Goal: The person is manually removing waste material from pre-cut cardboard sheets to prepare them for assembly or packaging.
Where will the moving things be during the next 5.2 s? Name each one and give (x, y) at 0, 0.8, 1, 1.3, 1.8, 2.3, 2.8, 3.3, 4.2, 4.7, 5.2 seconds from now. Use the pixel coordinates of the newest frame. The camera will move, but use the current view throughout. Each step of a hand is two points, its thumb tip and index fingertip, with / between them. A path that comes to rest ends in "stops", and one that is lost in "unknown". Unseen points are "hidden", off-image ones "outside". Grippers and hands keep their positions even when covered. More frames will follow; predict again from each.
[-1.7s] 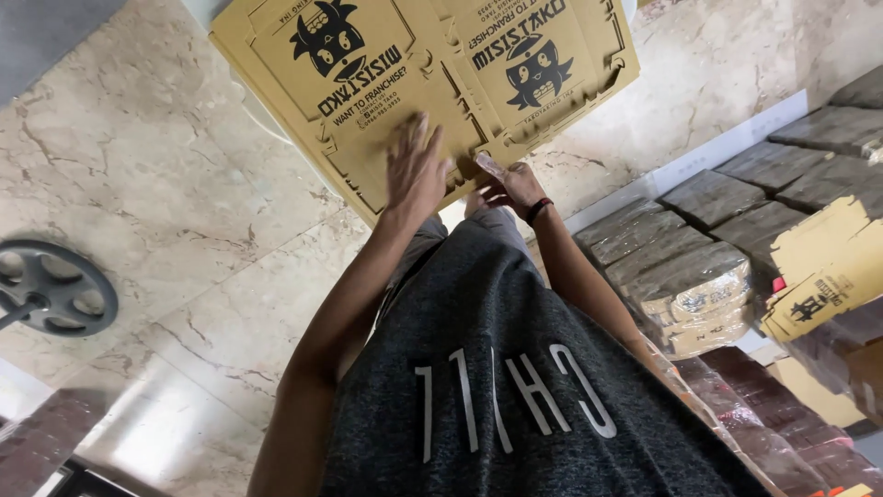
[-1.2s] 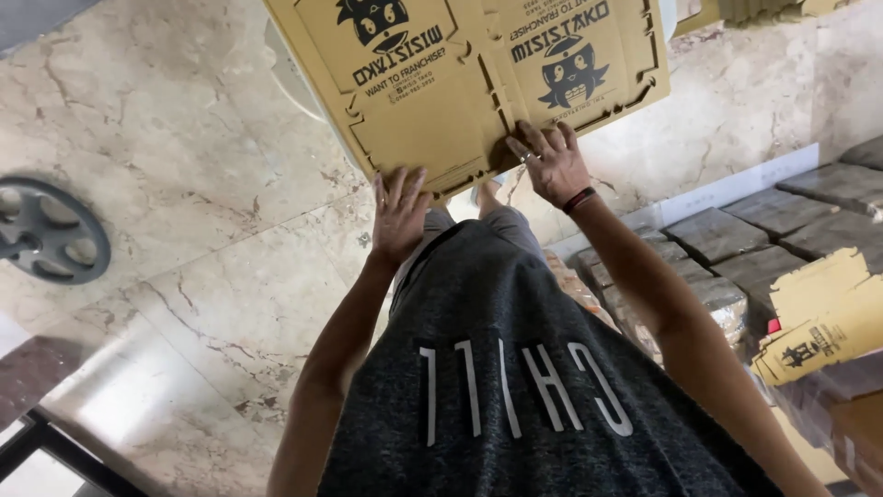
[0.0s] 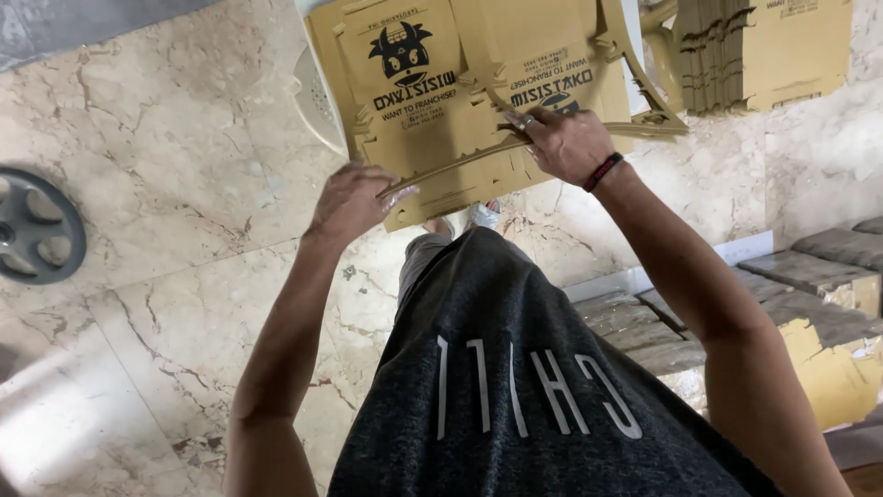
die-cut brown cardboard sheet frame: (486, 86) (482, 83) (480, 97) (479, 98) (477, 100) (482, 102) (480, 103) (480, 104) (481, 103) (481, 102) (473, 104)
left hand: (407, 197)/(389, 202) (414, 208)/(407, 196) (411, 226)/(414, 205) (429, 228)/(422, 199) (423, 225)/(414, 219) (431, 231)/(415, 222) (422, 232)/(415, 224) (420, 232)/(409, 227) (417, 231)/(404, 229) (422, 237)/(420, 214) (395, 180)/(379, 157)
right hand: (526, 139)/(518, 127) (536, 170)/(537, 158) (528, 198)/(513, 170) (522, 209)/(512, 170) (594, 181)/(598, 168) (580, 180)/(579, 178) (605, 187)/(602, 155) (596, 187)/(588, 163) (601, 173)/(585, 166) (604, 169)/(607, 146) (619, 149)/(644, 139)

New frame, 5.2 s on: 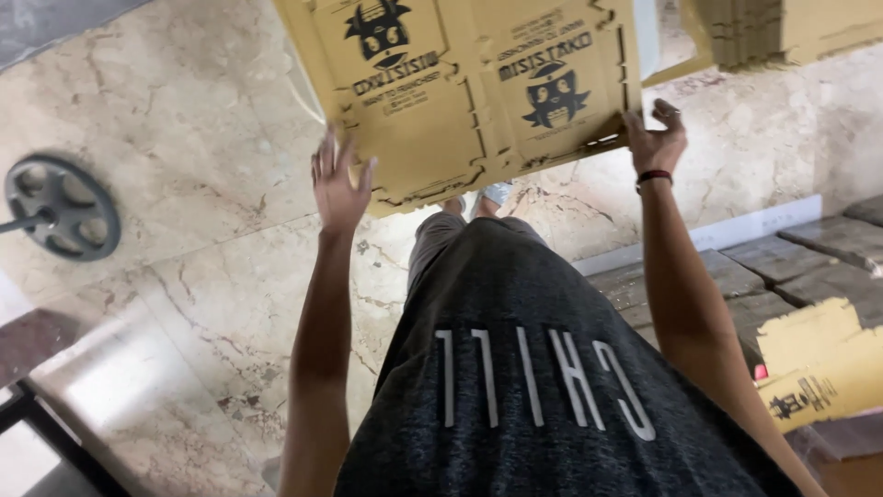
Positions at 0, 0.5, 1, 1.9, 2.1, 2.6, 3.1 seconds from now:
left hand: (374, 159)/(355, 136) (342, 125)/(346, 82) (348, 123)/(344, 93) (345, 131)/(342, 94) (344, 135)/(343, 94) (345, 139)/(345, 99) (346, 138)/(344, 103)
right hand: (627, 112)/(656, 99) (628, 104)/(653, 81) (620, 63)/(642, 40) (625, 28)/outside (648, 20)/outside (632, 29)/outside (658, 20)/outside

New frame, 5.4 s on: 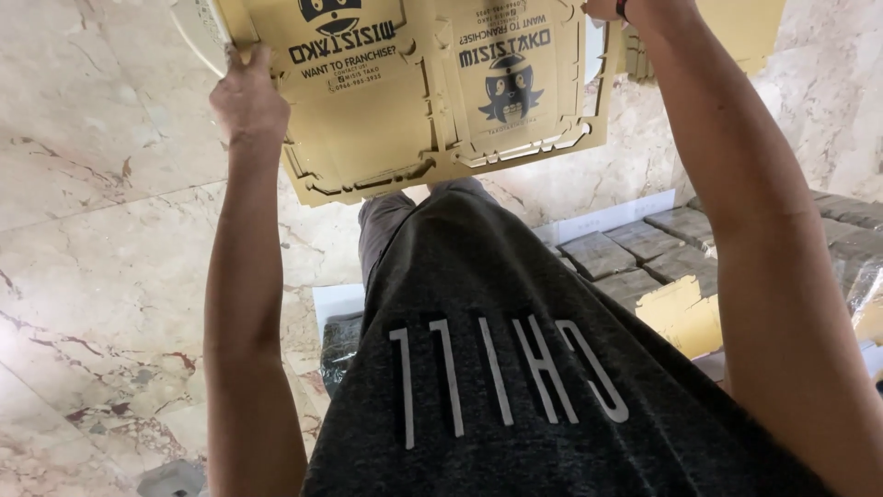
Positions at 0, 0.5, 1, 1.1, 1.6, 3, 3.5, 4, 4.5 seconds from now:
left hand: (263, 102)/(267, 57) (519, 174)/(528, 153) (513, 182)/(528, 144) (493, 170)/(500, 134) (278, 103)/(259, 30) (264, 127)/(236, 44) (259, 102)/(268, 63) (257, 99)/(262, 62) (244, 95)/(269, 54)

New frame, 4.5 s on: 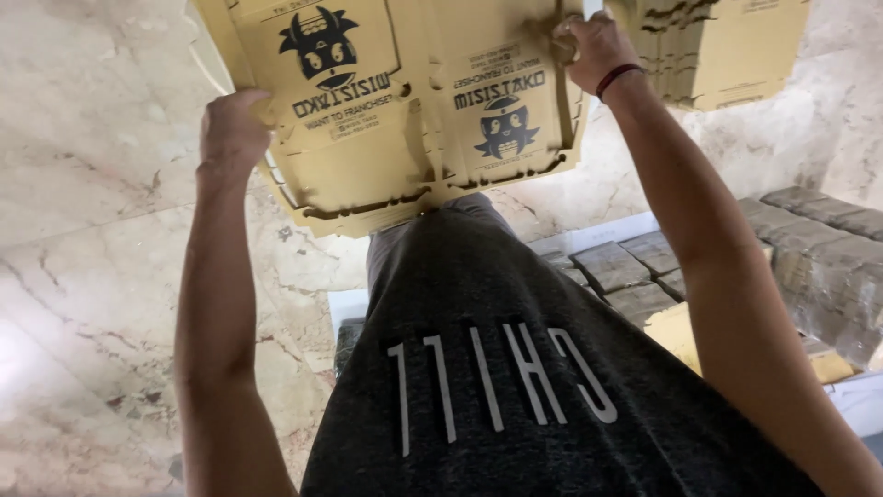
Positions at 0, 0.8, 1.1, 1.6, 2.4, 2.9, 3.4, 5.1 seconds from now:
die-cut brown cardboard sheet frame: (421, 86) (421, 72) (426, 49) (438, 69) (449, 57) (449, 56) (448, 60) outside
left hand: (246, 133)/(270, 94) (220, 128)/(232, 100) (209, 120)/(199, 88) (291, 123)/(295, 119) (300, 145)/(313, 107) (306, 152)/(312, 112) (311, 134)/(308, 122) unknown
right hand: (577, 61)/(558, 35) (576, 57)/(570, 32) (590, 48)/(579, 26) (605, 48)/(592, 27) (612, 49)/(602, 30) (615, 45)/(602, 28) (609, 46)/(602, 27) outside

